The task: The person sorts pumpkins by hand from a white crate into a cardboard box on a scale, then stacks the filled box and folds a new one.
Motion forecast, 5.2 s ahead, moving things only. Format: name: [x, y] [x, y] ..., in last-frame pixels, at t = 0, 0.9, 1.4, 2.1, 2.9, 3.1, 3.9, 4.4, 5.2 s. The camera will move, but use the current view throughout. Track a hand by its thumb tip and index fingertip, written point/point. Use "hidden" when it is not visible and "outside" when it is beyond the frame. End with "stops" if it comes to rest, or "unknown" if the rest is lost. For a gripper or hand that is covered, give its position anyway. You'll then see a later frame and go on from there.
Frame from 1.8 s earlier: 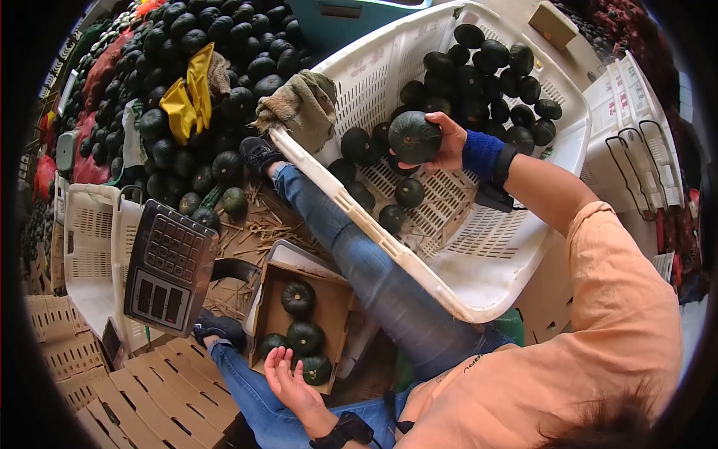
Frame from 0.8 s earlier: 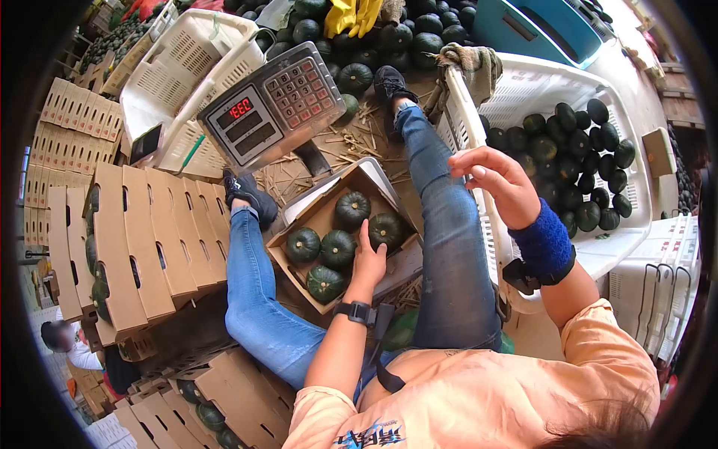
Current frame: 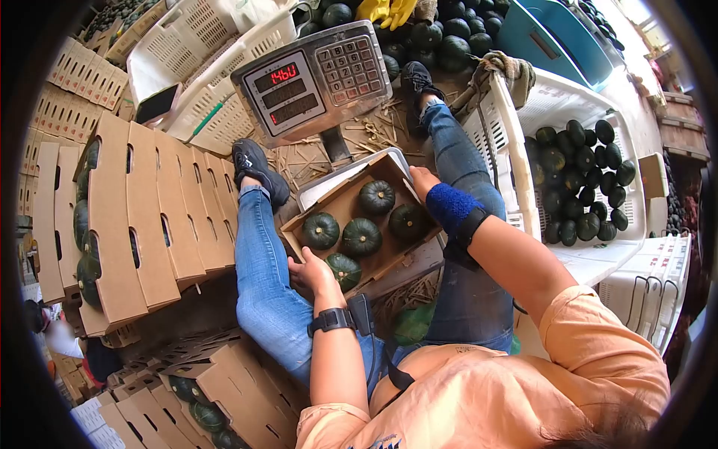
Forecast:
cardboard produce box: [361, 224] [397, 190] [397, 190] [397, 190] [332, 290] [266, 424] [217, 435] stops
dark green pumpkin: [409, 221] [409, 221] [409, 221] [409, 221] [435, 254] [359, 420] [177, 404] stops
dark green pumpkin: [376, 198] [365, 218] [370, 220] [390, 185] [335, 214] [221, 377] [174, 417] stops
left hand: [305, 248]/[289, 257] [387, 232]/[346, 199] [368, 221]/[343, 206] [325, 240]/[299, 235] [281, 374]/[269, 356] outside [339, 435]/[332, 435] [335, 424]/[330, 424] unknown
right hand: [408, 165]/[411, 169] [387, 228]/[365, 188] [386, 232]/[368, 190] [413, 137]/[412, 125] [456, 165]/[424, 154] outside/[262, 369] [548, 175]/[527, 150] [581, 270]/[569, 243] outside

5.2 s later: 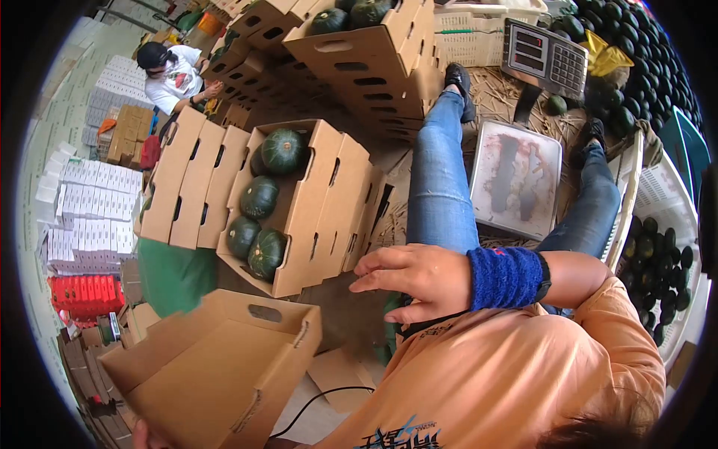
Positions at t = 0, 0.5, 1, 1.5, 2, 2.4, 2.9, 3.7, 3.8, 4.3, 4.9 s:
cardboard produce box: [213, 370] [474, 209] [517, 172] [595, 184] [524, 171] stops
ribbed green pumpkin: hidden hidden hidden hidden [648, 315] [673, 228] [540, 167] [546, 170] [546, 170] [546, 170] [531, 176]
dark green pumpkin: hidden hidden hidden hidden hidden hidden hidden [646, 201] [629, 193] [556, 172] [553, 175]

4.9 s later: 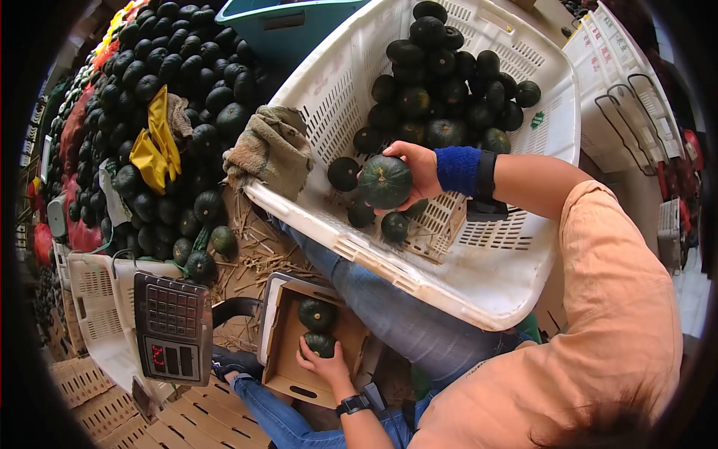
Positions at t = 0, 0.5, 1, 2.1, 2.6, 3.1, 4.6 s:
dark green pumpkin: [385, 182] [317, 374] [330, 378] stops
small green pumpkin: hidden [415, 199] [415, 199] [403, 205] [310, 400] [293, 371] [288, 393]
dark green pumpkin: [395, 226] [395, 226] [395, 226] [395, 226] [395, 226] hidden [333, 339]
left hand: [338, 347]/[301, 339] [323, 390]/[275, 374] [326, 377]/[313, 368] [302, 382]/[292, 373] [330, 416]/[274, 384] [288, 371]/[277, 373] [288, 404]/[280, 398]
right hand: [382, 151]/[363, 181] [407, 328]/[354, 314] [428, 164]/[433, 149] [390, 200]/[386, 193] [389, 352]/[329, 326] [448, 213]/[452, 179] [363, 361]/[341, 354]

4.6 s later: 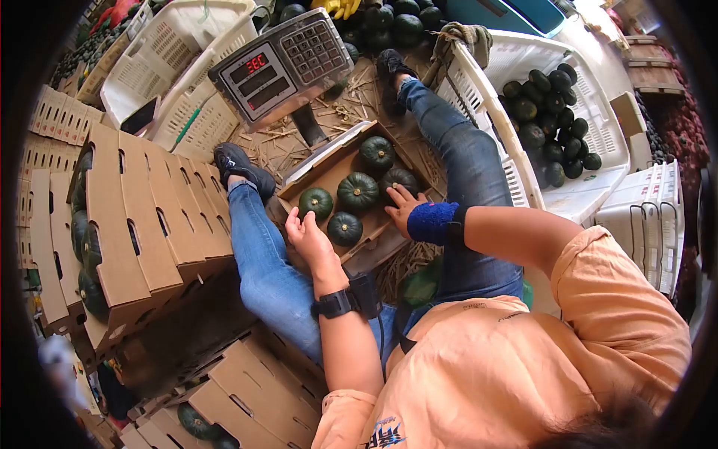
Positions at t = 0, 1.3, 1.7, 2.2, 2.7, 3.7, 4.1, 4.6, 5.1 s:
cardboard produce box: [353, 193] outside outside hidden hidden hidden hidden outside outside
ribbed green pumpkin: [358, 192] outside outside hidden hidden hidden hidden hidden outside
dark green pumpkin: [377, 154] [116, 384] outside hidden hidden hidden hidden hidden hidden
dark green pumpkin: [344, 229] outside outside hidden hidden hidden hidden hidden outside
small green pumpkin: [315, 203] outside hidden hidden hidden hidden hidden hidden hidden
dark green pumpkin: [399, 184] [310, 344] [188, 444] hidden hidden hidden hidden hidden outside
foldable cardboard box blank: hidden hidden hidden [569, 268] [574, 280] [658, 270] [659, 141] [359, 138] [343, 147]
left hand: [308, 212]/[296, 207] outside outside unknown
right hand: [405, 222]/[386, 208] outside/[144, 330] outside unknown

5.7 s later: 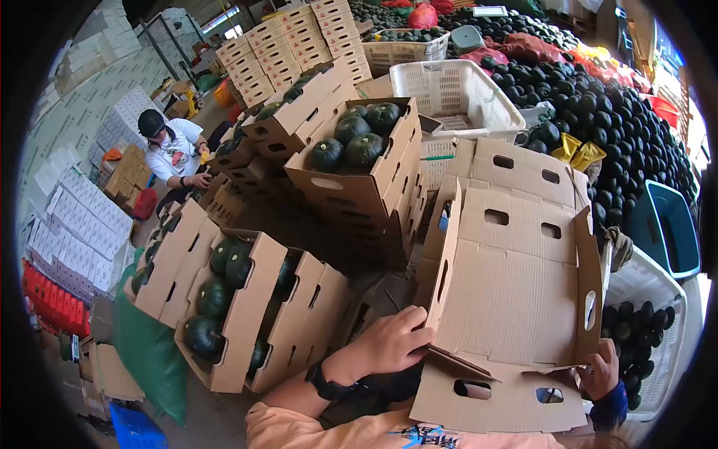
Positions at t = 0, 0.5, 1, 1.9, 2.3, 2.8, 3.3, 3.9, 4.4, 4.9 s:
foldable cardboard box blank: [510, 303] [524, 272] [540, 284] [510, 366] [504, 356] [409, 161] stops
foldable cardboard box blank: [525, 174] [525, 174] [525, 174] [525, 174] [525, 174] [510, 253] [510, 259] [564, 338] [540, 287] [528, 284]
left hand: [426, 347]/[429, 336] [473, 322]/[473, 296] [486, 321]/[479, 265] [465, 328]/[469, 300] [457, 302]/[450, 295] [302, 199]/[286, 184] [433, 251]/[430, 240] [480, 280]/[485, 241] [466, 349]/[460, 331] [493, 359]/[494, 343]
right hand: [580, 370]/[586, 359] [565, 336]/[586, 309] [541, 361]/[529, 347] [552, 329]/[558, 311] [557, 310]/[563, 272] [581, 286]/[593, 270] [595, 302]/[597, 291] [658, 371]/[658, 351] [569, 385]/[569, 379] [542, 367]/[536, 360]

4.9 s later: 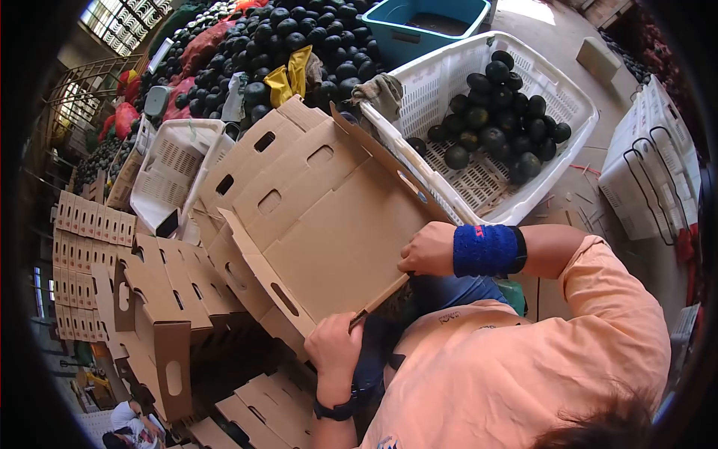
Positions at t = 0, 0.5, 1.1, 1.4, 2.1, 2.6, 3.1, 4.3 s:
foldable cardboard box blank: [331, 230] [367, 276] [396, 306] [402, 307] [490, 158] stops
foldable cardboard box blank: [249, 163] [249, 163] [249, 163] [249, 163] [303, 225] [264, 182] [338, 228] [319, 233]
left hand: [366, 323]/[352, 313] [260, 331]/[275, 305] [327, 327]/[305, 288] [318, 307]/[303, 300] [263, 309]/[255, 302] [234, 350]/[200, 325] [240, 354]/[225, 307] [322, 334]/[314, 339]
right hand: [419, 267]/[407, 269] [386, 187]/[363, 161] [393, 245]/[362, 232] [384, 238]/[380, 228] [428, 157]/[425, 127] [424, 143]/[421, 133] [453, 167]/[446, 164] [430, 228]/[429, 227]

